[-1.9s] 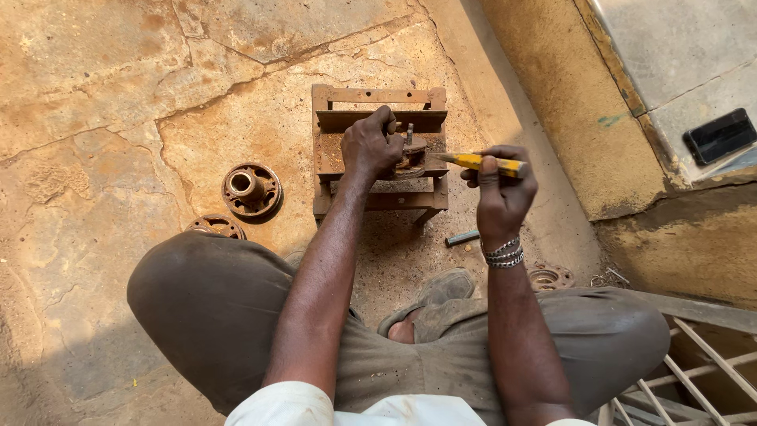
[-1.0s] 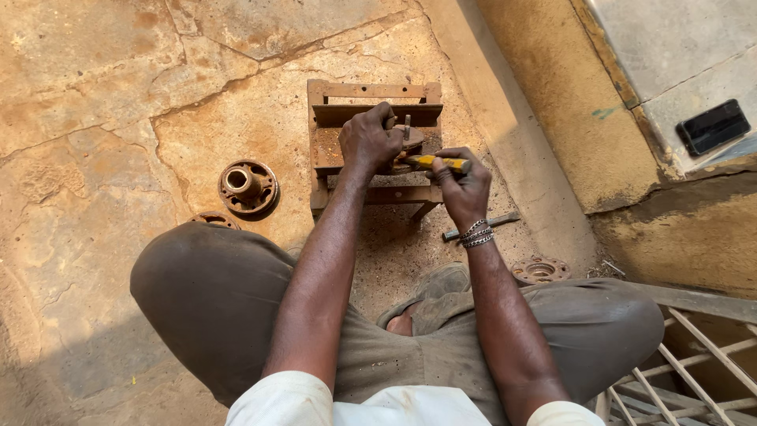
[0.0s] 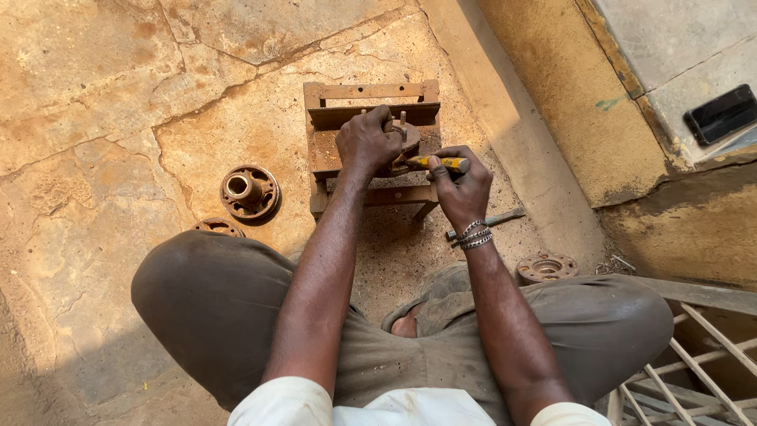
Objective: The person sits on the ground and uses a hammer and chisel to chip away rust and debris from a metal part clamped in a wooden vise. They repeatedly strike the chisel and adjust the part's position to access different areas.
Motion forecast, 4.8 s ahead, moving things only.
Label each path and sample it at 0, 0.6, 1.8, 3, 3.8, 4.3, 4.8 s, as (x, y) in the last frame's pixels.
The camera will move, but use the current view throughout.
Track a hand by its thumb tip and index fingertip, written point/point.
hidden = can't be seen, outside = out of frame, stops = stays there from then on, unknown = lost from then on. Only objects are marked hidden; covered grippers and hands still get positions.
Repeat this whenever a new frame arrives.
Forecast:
yellow-handled chisel: (429, 162) (445, 159) (458, 151) (463, 155) (457, 162) (460, 167) (423, 161)
rusty round metal part with studs: (394, 147) (392, 142) (395, 133) (387, 158) (385, 156) (383, 162) (378, 154)
left hand: (386, 128)/(384, 122) (383, 129)/(380, 128) (395, 127)/(390, 123) (399, 150)/(390, 132) (390, 125)/(385, 127) (386, 129)/(384, 127) (366, 123)/(369, 122)
right hand: (439, 157)/(445, 158) (459, 149)/(463, 147) (468, 148)/(462, 148) (481, 157)/(468, 152) (455, 167)/(457, 162) (460, 165)/(456, 161) (436, 160)/(442, 163)

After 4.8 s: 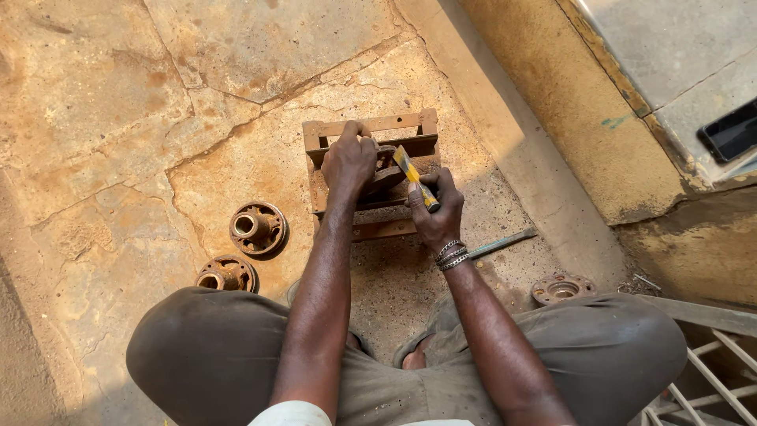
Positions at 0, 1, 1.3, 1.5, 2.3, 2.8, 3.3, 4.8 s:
yellow-handled chisel: (415, 179) (439, 177) (465, 169) (431, 182) (463, 177) (421, 190) (421, 194) (445, 197)
left hand: (361, 141)/(365, 139) (365, 146)/(365, 141) (367, 149)/(366, 142) (371, 146)/(369, 140) (373, 149)/(370, 146) (364, 154)/(362, 142) (363, 150)/(366, 153) (360, 157)/(363, 166)
right hand: (428, 176)/(435, 179) (449, 179)/(451, 184) (453, 178)/(456, 183) (441, 176)/(443, 183) (460, 183)/(461, 188) (417, 197)/(425, 196) (421, 194)/(431, 197) (452, 186)/(459, 202)

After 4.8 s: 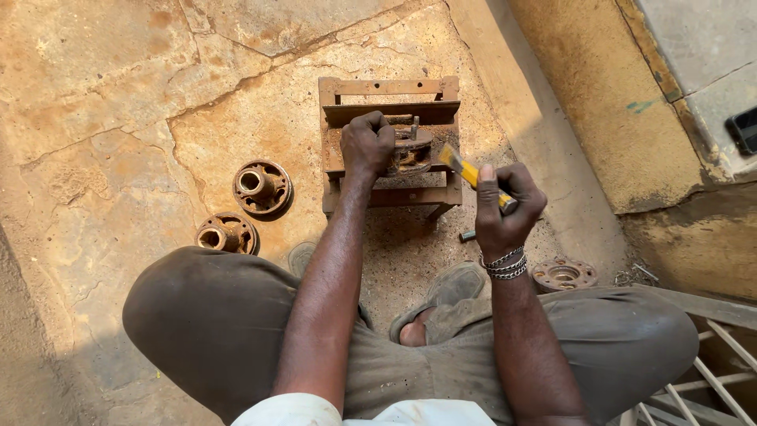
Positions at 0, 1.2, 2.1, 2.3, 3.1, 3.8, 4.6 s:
yellow-handled chisel: (475, 179) (443, 183) (456, 184) (465, 174) (439, 172) (433, 169) (458, 171)
right hand: (486, 168)/(489, 186) (449, 178)/(451, 185) (467, 176)/(469, 189) (475, 172)/(472, 178) (476, 149)/(463, 163) (451, 152)/(452, 169) (453, 168)/(454, 166)

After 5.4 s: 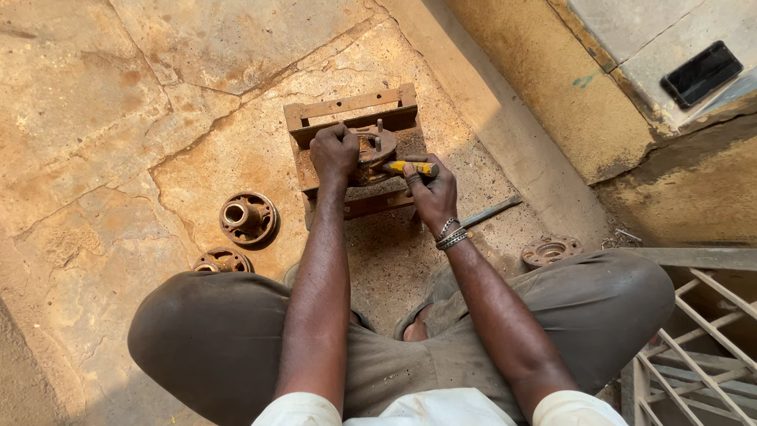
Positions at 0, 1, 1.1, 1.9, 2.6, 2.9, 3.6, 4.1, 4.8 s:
yellow-handled chisel: (405, 167) (411, 164) (406, 162) (388, 172) (394, 172) (399, 165) (402, 167) (407, 161) (401, 165)
left hand: (345, 134)/(351, 143) (324, 134)/(330, 143) (331, 141)/(336, 145) stops
right hand: (412, 164)/(413, 162) (413, 158)/(413, 153) (416, 151)/(413, 151) (390, 171)/(394, 163) (386, 170)/(390, 166) (395, 164)/(398, 161) (392, 168)/(394, 163) (416, 161)/(417, 156) (407, 160)/(407, 158)

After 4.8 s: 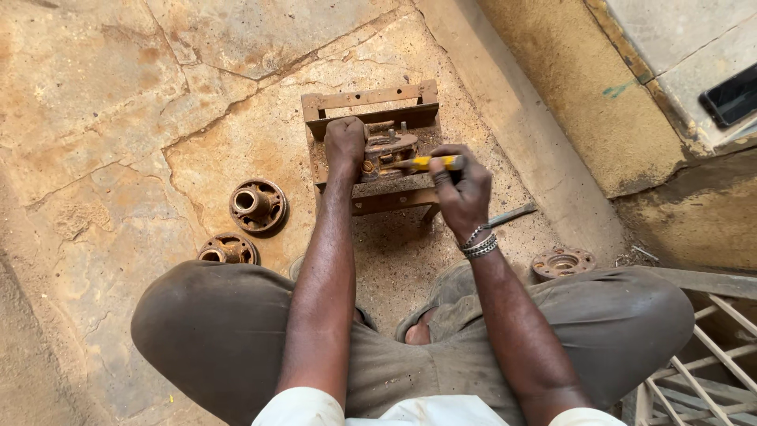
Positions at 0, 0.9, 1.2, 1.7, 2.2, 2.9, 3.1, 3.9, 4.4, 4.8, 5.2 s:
yellow-handled chisel: (425, 163) (426, 168) (445, 170) (406, 179) (425, 190) (444, 186) (411, 173) (447, 176) (457, 159) (457, 155) (478, 149)
right hand: (432, 159)/(431, 156) (442, 163)/(442, 161) (436, 166)/(441, 161) (404, 185)/(410, 176) (421, 189)/(423, 185) (443, 189)/(441, 185) (418, 171)/(418, 169) (455, 170)/(451, 169) (473, 141)/(474, 151) (466, 142)/(469, 152) (492, 142)/(484, 150)

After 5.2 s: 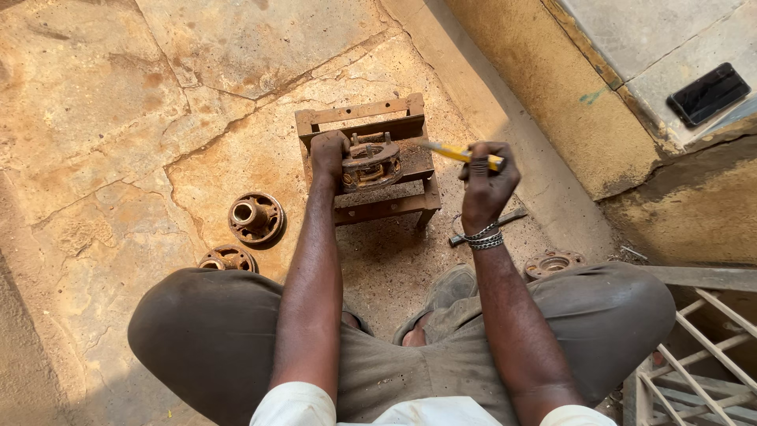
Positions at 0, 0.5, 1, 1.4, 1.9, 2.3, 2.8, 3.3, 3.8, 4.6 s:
yellow-handled chisel: (459, 155) (452, 168) (458, 151) (450, 148) (407, 165) (426, 161) (427, 157) (443, 152) (426, 161) (430, 158)
rusty round metal part with studs: (369, 164) (371, 168) (375, 164) (380, 164) (373, 171) (383, 166) stops
left hand: (339, 143)/(341, 150) (341, 145)/(344, 154) (377, 138)/(371, 144) (370, 132)/(371, 146) (371, 129)/(374, 149) (377, 130)/(379, 145) (375, 130)/(377, 142) (376, 130)/(376, 149) (377, 130)/(376, 140) (375, 134)/(377, 147)
right hand: (471, 148)/(465, 157) (472, 160)/(467, 169) (484, 136)/(476, 147) (451, 143)/(455, 135) (424, 154)/(432, 146) (434, 153)/(444, 145) (423, 155)/(433, 150) (434, 150)/(445, 144) (427, 155)/(436, 151) (432, 157)/(439, 150)

